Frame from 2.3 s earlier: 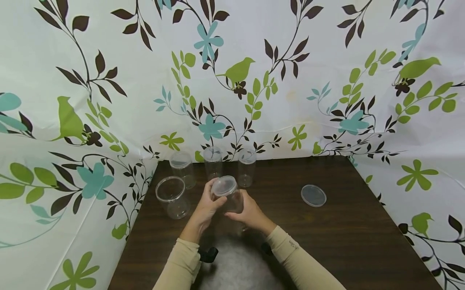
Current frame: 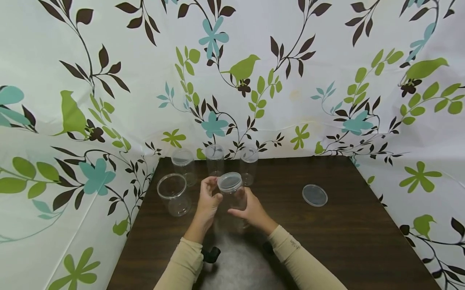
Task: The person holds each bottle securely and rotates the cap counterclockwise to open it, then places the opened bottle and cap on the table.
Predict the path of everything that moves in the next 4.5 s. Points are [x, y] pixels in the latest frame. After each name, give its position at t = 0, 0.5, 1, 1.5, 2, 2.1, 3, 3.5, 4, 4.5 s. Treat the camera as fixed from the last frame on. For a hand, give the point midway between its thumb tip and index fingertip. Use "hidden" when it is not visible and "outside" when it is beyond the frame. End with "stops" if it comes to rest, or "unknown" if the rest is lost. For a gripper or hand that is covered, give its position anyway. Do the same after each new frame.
tall clear plastic bottle: [235, 204] [236, 216] [234, 203] [239, 219] [236, 206] [236, 203] [240, 222] [234, 205] [238, 214] [236, 212]
small translucent screw cap: [230, 181] [225, 193] [225, 186] [229, 194] [226, 187] [226, 185] [228, 196] [225, 186] stops
left hand: [215, 187] [223, 191] [224, 187] [224, 193] [224, 190] [224, 189] [223, 194] [221, 189] [214, 188] [221, 192]
right hand: [230, 203] [228, 212] [231, 204] [230, 219] [231, 206] [232, 203] [230, 222] [230, 206] [229, 212] [228, 212]

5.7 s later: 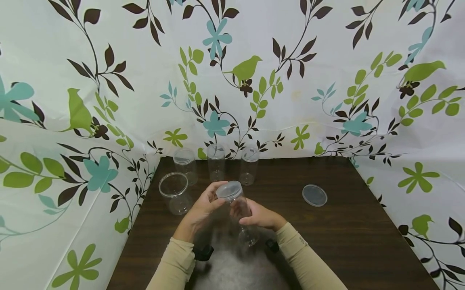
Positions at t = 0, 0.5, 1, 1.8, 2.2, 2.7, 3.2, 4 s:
tall clear plastic bottle: [240, 217] [236, 205] [242, 218] [238, 210] [242, 220] [237, 209] [236, 203] [238, 214]
right hand: [230, 215] [231, 204] [232, 217] [231, 210] [233, 219] [230, 208] [231, 203] [229, 212]

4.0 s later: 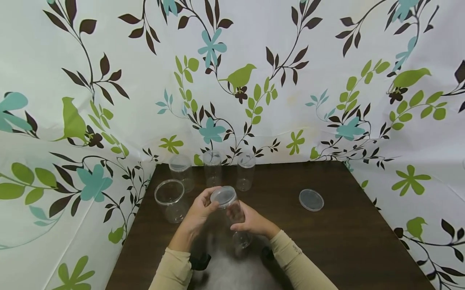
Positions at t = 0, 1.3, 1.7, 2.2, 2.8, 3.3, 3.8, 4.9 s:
tall clear plastic bottle: [235, 220] [237, 225] [234, 217] [235, 223] [233, 219] [233, 218] [235, 222] [251, 197]
small translucent screw cap: [223, 196] [226, 199] [224, 194] [226, 199] [225, 195] [226, 193] [223, 198] [205, 202]
left hand: [219, 195] [220, 201] [218, 200] [216, 197] [221, 199] [218, 196] [222, 199] [197, 201]
right hand: [226, 218] [227, 223] [225, 219] [227, 223] [226, 218] [227, 216] [226, 217] [246, 196]

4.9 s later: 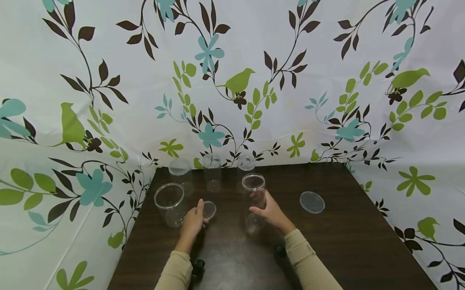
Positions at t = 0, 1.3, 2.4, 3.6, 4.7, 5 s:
tall clear plastic bottle: [254, 203] [270, 182] [269, 173] stops
small translucent screw cap: [208, 210] [207, 219] [206, 219] [206, 220] hidden hidden
clear plastic bottle: [245, 172] [245, 172] [245, 172] [245, 193] [235, 224] [234, 222]
translucent screw cap: [246, 162] [246, 162] [246, 162] [245, 170] [225, 203] [225, 204]
left hand: [200, 210] [201, 223] [202, 223] [201, 218] [226, 204] [226, 205]
right hand: [250, 203] [269, 179] [262, 174] [244, 188] [228, 219] [228, 218]

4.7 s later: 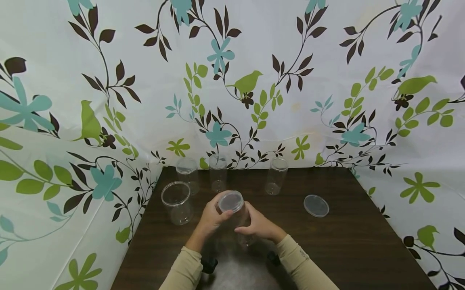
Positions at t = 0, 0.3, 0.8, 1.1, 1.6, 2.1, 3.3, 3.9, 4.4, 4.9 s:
clear plastic bottle: [240, 222] [240, 220] [238, 213] [241, 215] [241, 213] [242, 212] [241, 212] [240, 215] [240, 213] [241, 218]
translucent screw cap: [231, 202] [230, 203] [230, 198] [234, 196] [233, 195] [233, 193] [232, 193] [231, 197] [231, 194] [231, 199]

